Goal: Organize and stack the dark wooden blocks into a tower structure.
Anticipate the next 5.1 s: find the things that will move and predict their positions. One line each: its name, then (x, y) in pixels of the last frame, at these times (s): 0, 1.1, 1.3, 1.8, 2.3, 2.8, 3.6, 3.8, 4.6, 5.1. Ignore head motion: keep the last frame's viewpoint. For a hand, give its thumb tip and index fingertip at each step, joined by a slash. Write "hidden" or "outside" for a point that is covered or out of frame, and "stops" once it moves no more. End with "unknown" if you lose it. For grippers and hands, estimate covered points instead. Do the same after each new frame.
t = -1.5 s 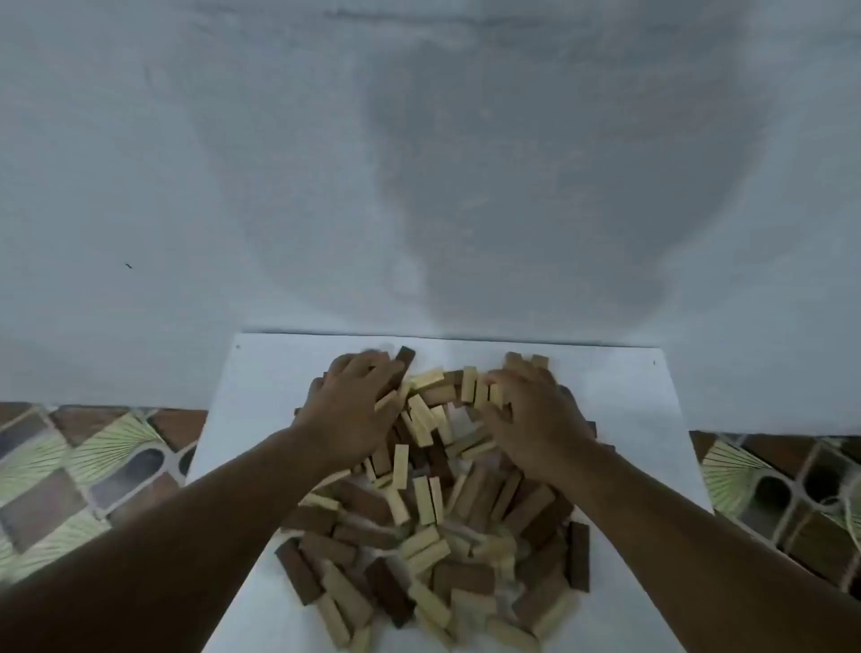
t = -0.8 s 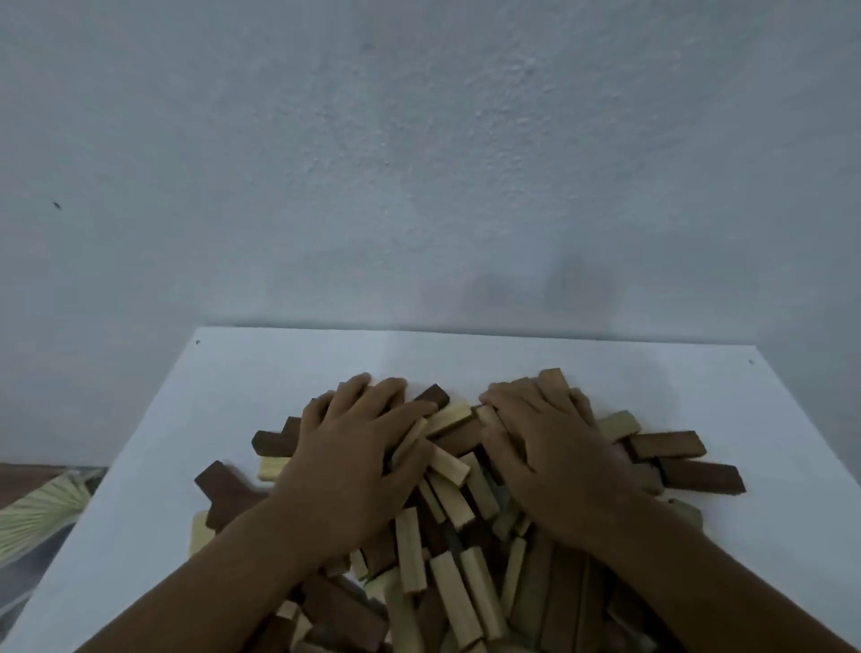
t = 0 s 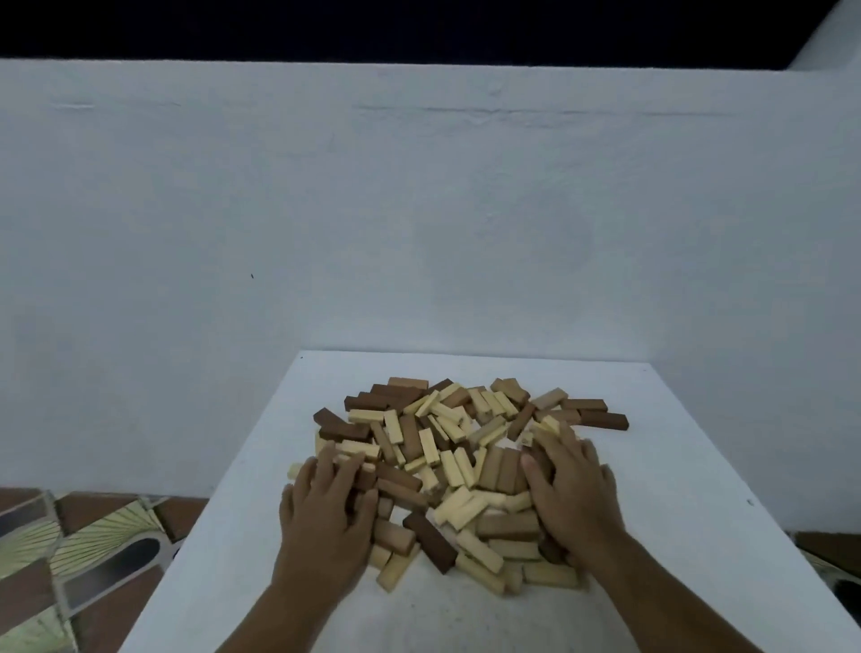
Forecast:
pile of wooden blocks: (451, 478) (425, 474) (390, 467) stops
dark brown wooden block: (604, 420) (604, 420) (593, 416) (628, 433) (652, 430) (651, 438) (647, 438) (646, 437) (651, 445) (651, 445)
medium brown wooden block: hidden (569, 418) (572, 413) (629, 435) (640, 426) (642, 433) (635, 438) stops
brown wooden block: (584, 405) (584, 405) (584, 405) (584, 405) (602, 427) (625, 430) (618, 435) stops
dark brown wooden block: hidden (570, 528) (570, 528) (570, 528) (570, 528) (570, 528) (570, 528) (570, 528) (589, 536) (614, 498)
left hand: (368, 487)/(363, 451) (514, 449)/(523, 444) (555, 429)/(561, 421) (610, 426)/(636, 437) (599, 413)/(610, 420) (629, 441)/(641, 428) (630, 447)/(637, 432) (627, 447)/(633, 429) (553, 491)/(554, 474) (539, 474)/(538, 484)
right hand: (528, 454)/(531, 430) (609, 460)/(596, 442) (621, 442)/(602, 425) (639, 433)/(627, 435) (642, 441)/(642, 436) (643, 459)/(636, 443) (639, 456)/(628, 454) (638, 459)/(628, 453) (594, 513)/(584, 493) (538, 544)/(560, 533)

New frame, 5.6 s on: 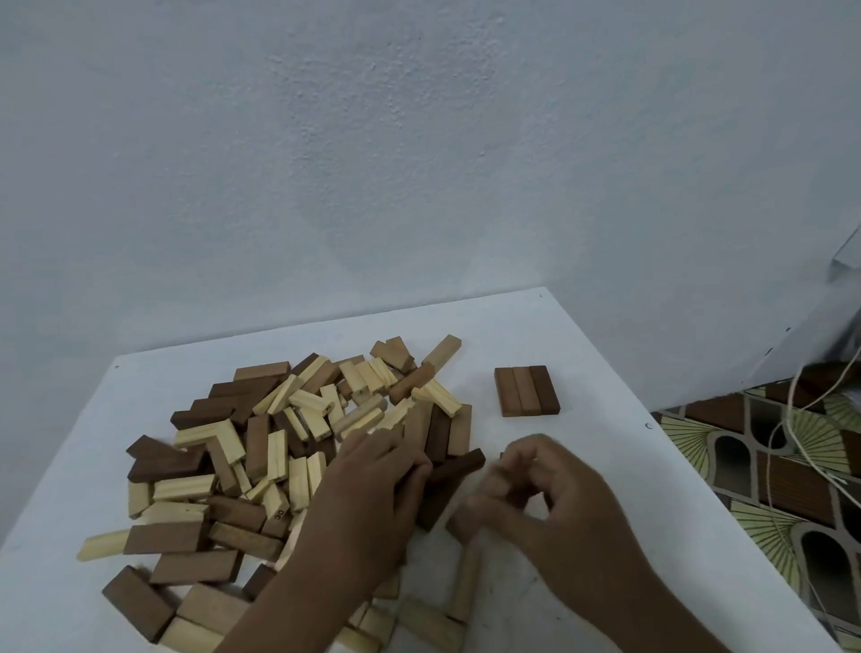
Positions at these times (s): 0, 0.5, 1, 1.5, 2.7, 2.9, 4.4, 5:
dark brown wooden block: (457, 467) (508, 490) (521, 494) (519, 491) (524, 478) (523, 475) (527, 381) (527, 381)
medium brown wooden block: (478, 509) (555, 495) (547, 495) (544, 494) (530, 457) (528, 453) (524, 366) (524, 366)
dark brown wooden block: (436, 502) (486, 476) (501, 485) (498, 493) (517, 498) (517, 496) (530, 397) (530, 397)
left hand: (423, 466)/(427, 477) (498, 503)/(482, 489) (534, 505)/(509, 476) (494, 498)/(518, 477) (493, 492)/(499, 479) (498, 493)/(501, 472) (519, 405)/(490, 349) (506, 403)/(483, 378)
right hand: (470, 510)/(493, 483) (547, 454)/(548, 444) (523, 535)/(518, 455) (523, 527)/(513, 460) (524, 526)/(527, 445) (533, 525)/(542, 456) (554, 395)/(555, 352) (563, 393)/(552, 355)

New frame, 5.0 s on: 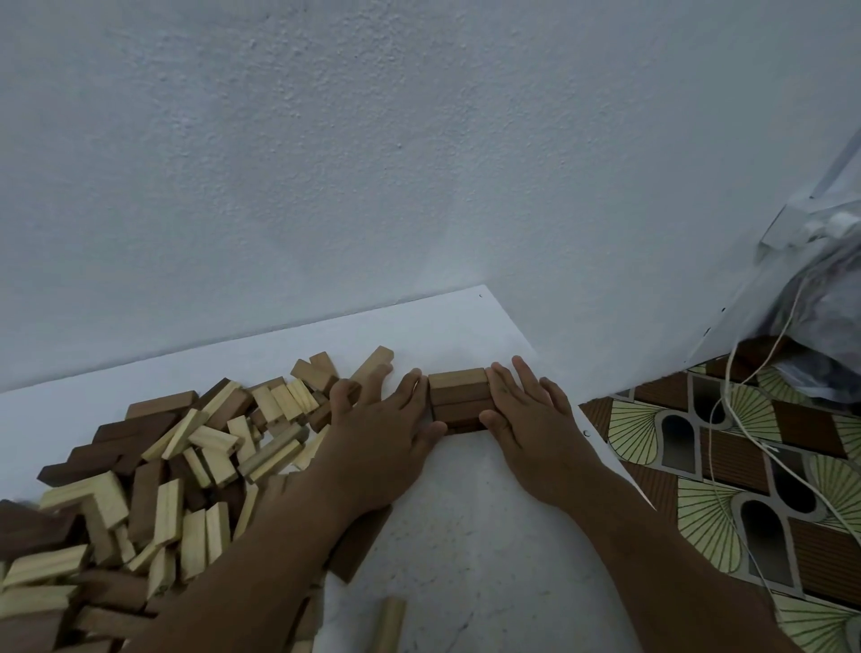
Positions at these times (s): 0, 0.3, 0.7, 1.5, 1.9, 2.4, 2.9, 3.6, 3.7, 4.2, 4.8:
dark brown wooden block: (358, 543) (358, 543) (358, 543) (444, 513) (447, 513) (466, 522) (471, 510) (479, 464) (481, 437) (481, 384) (479, 385)
medium brown wooden block: hidden hidden (387, 460) (411, 502) (419, 504) (438, 517) (447, 507) (454, 465) (458, 438) (461, 388) (459, 388)
brown wooden block: hidden hidden (362, 471) (379, 463) (386, 460) (415, 506) (422, 507) (430, 469) (434, 442) (441, 391) (439, 390)
left hand: (438, 421)/(417, 392) (445, 418)/(420, 385) (357, 369)/(383, 370) (422, 547)/(419, 488) (382, 500)/(402, 475) (410, 535)/(430, 499) (426, 552)/(415, 519) (445, 506)/(454, 441) (449, 478)/(452, 415) (463, 418)/(458, 342) (417, 377)/(418, 357)
right hand: (493, 411)/(488, 363) (494, 411)/(487, 363) (438, 431)/(426, 395) (469, 499)/(452, 487) (438, 543)/(434, 494) (436, 559)/(442, 483) (447, 556)/(453, 499) (464, 508)/(468, 453) (467, 479)/(472, 422) (477, 415)/(469, 359) (507, 386)/(501, 352)

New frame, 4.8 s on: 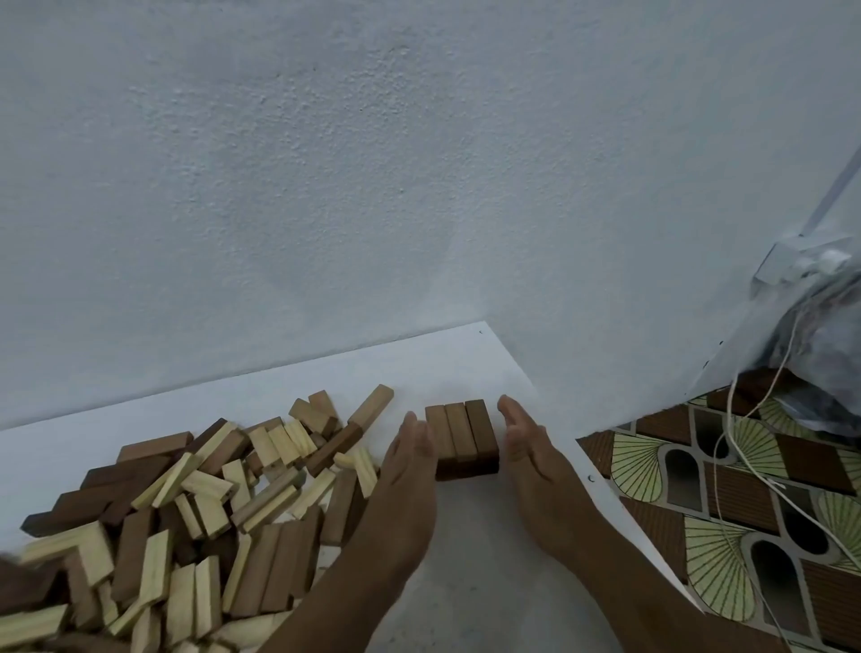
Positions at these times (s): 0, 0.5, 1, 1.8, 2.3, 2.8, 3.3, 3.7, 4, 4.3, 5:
dark brown wooden block: (358, 518) (358, 518) (358, 518) (357, 528) (385, 523) (440, 531) (469, 532) (457, 519) (454, 517) (454, 517) (447, 524)
medium brown wooden block: (339, 508) (339, 508) (339, 508) (339, 508) (366, 534) (421, 545) (449, 541) (451, 544) (448, 546) stops
brown wooden block: (305, 552) (305, 552) (305, 552) (305, 552) (305, 549) (314, 519) (423, 556) (432, 567) (438, 575) (440, 577) (446, 581)
left hand: (418, 424)/(418, 400) (441, 438)/(422, 412) (438, 436)/(424, 412) (293, 458)/(321, 450) (319, 583)/(335, 498) (330, 566)/(346, 490) (421, 538)/(428, 515) (432, 544)/(434, 517) (438, 548)/(437, 510) (439, 552)/(433, 527) (415, 599)/(404, 572)
right hand: (509, 431)/(502, 394) (489, 446)/(491, 400) (474, 455)/(486, 401) (358, 548)/(337, 519) (357, 587)/(383, 566) (433, 586)/(439, 572) (456, 578)/(455, 562) (479, 571)/(458, 553) (479, 565)/(460, 569) (451, 613)/(452, 557) (474, 618)/(465, 557)

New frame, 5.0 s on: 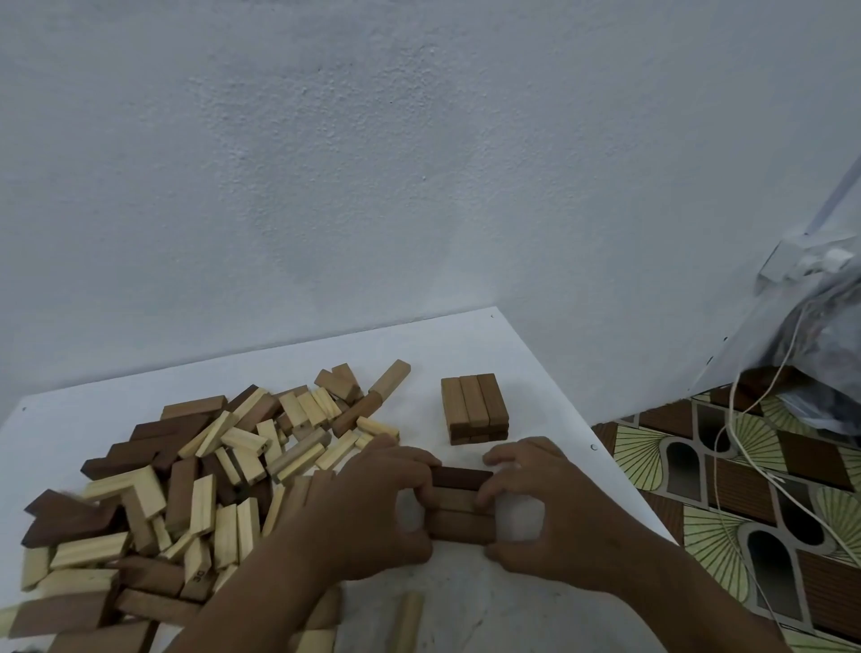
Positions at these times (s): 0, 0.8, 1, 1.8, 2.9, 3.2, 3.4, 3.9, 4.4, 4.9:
dark brown wooden block: (461, 478) (468, 370) stops
medium brown wooden block: (460, 501) (472, 385) stops
brown wooden block: (460, 526) (476, 403) stops
brown wooden block: (315, 504) (315, 504) (315, 504) (315, 504) (315, 501) (314, 498) (339, 459) (353, 432) (366, 406) (485, 514)
brown wooden block: (290, 512) (290, 512) (290, 512) (290, 512) (290, 512) (287, 511) (294, 512) (288, 518) (289, 462) (439, 502)
reddish brown wooden block: (355, 413) (355, 413) (355, 413) (355, 413) (355, 413) (355, 413) (355, 413) (350, 416) (340, 407) (515, 492)
left hand: (432, 539)/(424, 515) (450, 418)/(437, 367) (456, 418)/(441, 366) (446, 409)/(439, 365) (280, 525)/(291, 488) (295, 513)/(298, 452) (292, 531)/(304, 442) (303, 533)/(306, 461) (298, 473)/(286, 439) (433, 478)/(455, 446)
right hand: (485, 554)/(477, 506) (505, 416)/(513, 370) (506, 419)/(510, 375) (498, 413)/(497, 361) (299, 510)/(310, 448) (297, 508)/(314, 474) (328, 428)/(332, 425) (354, 418)/(334, 406) (345, 415)/(336, 399) (478, 488)/(481, 474)

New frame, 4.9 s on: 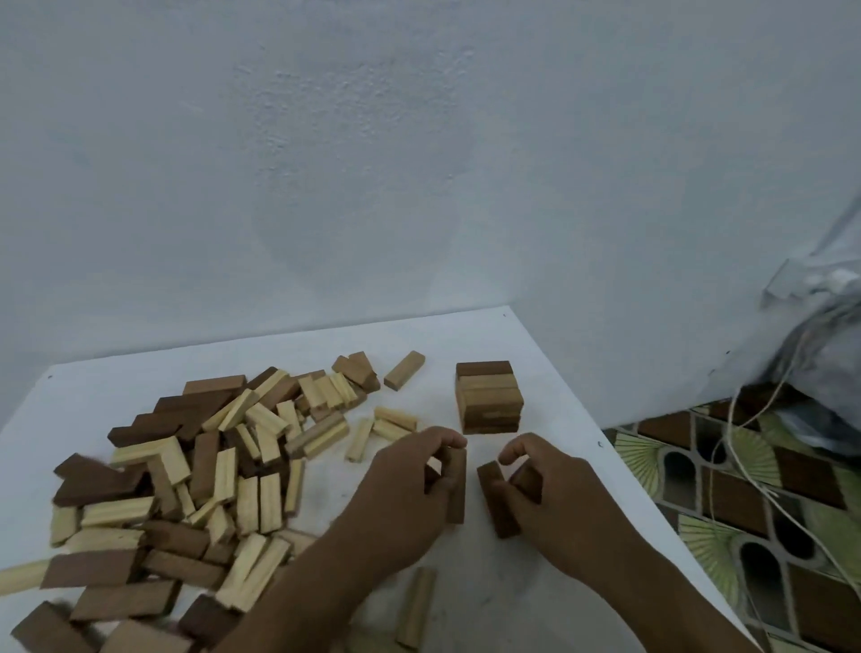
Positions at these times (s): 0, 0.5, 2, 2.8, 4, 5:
brown wooden block: (498, 499) (507, 499) (503, 374) (497, 372) hidden (484, 371)
brown wooden block: (455, 485) (467, 496) (481, 376) (475, 376) hidden (462, 367)
reddish brown wooden block: (526, 481) (536, 472) (522, 374) (513, 370) hidden (504, 372)
medium brown wooden block: (351, 372) (351, 372) (351, 372) (351, 372) (303, 322) (364, 403)
tan wooden block: (404, 370) (404, 370) hidden hidden (405, 376) (416, 428)
light brown wooden block: (366, 370) (366, 370) (366, 370) (366, 370) (366, 370) (442, 411)
left hand: (449, 462)/(472, 432) (468, 473)/(480, 463) (499, 408)/(487, 343) (495, 406)/(481, 331) (301, 321)/(299, 319) (364, 386)/(359, 372)
right hand: (493, 473)/(496, 461) (517, 463)/(528, 404) (510, 408)/(505, 336) (505, 399)/(492, 337) (413, 375)/(403, 365) (401, 414)/(419, 410)

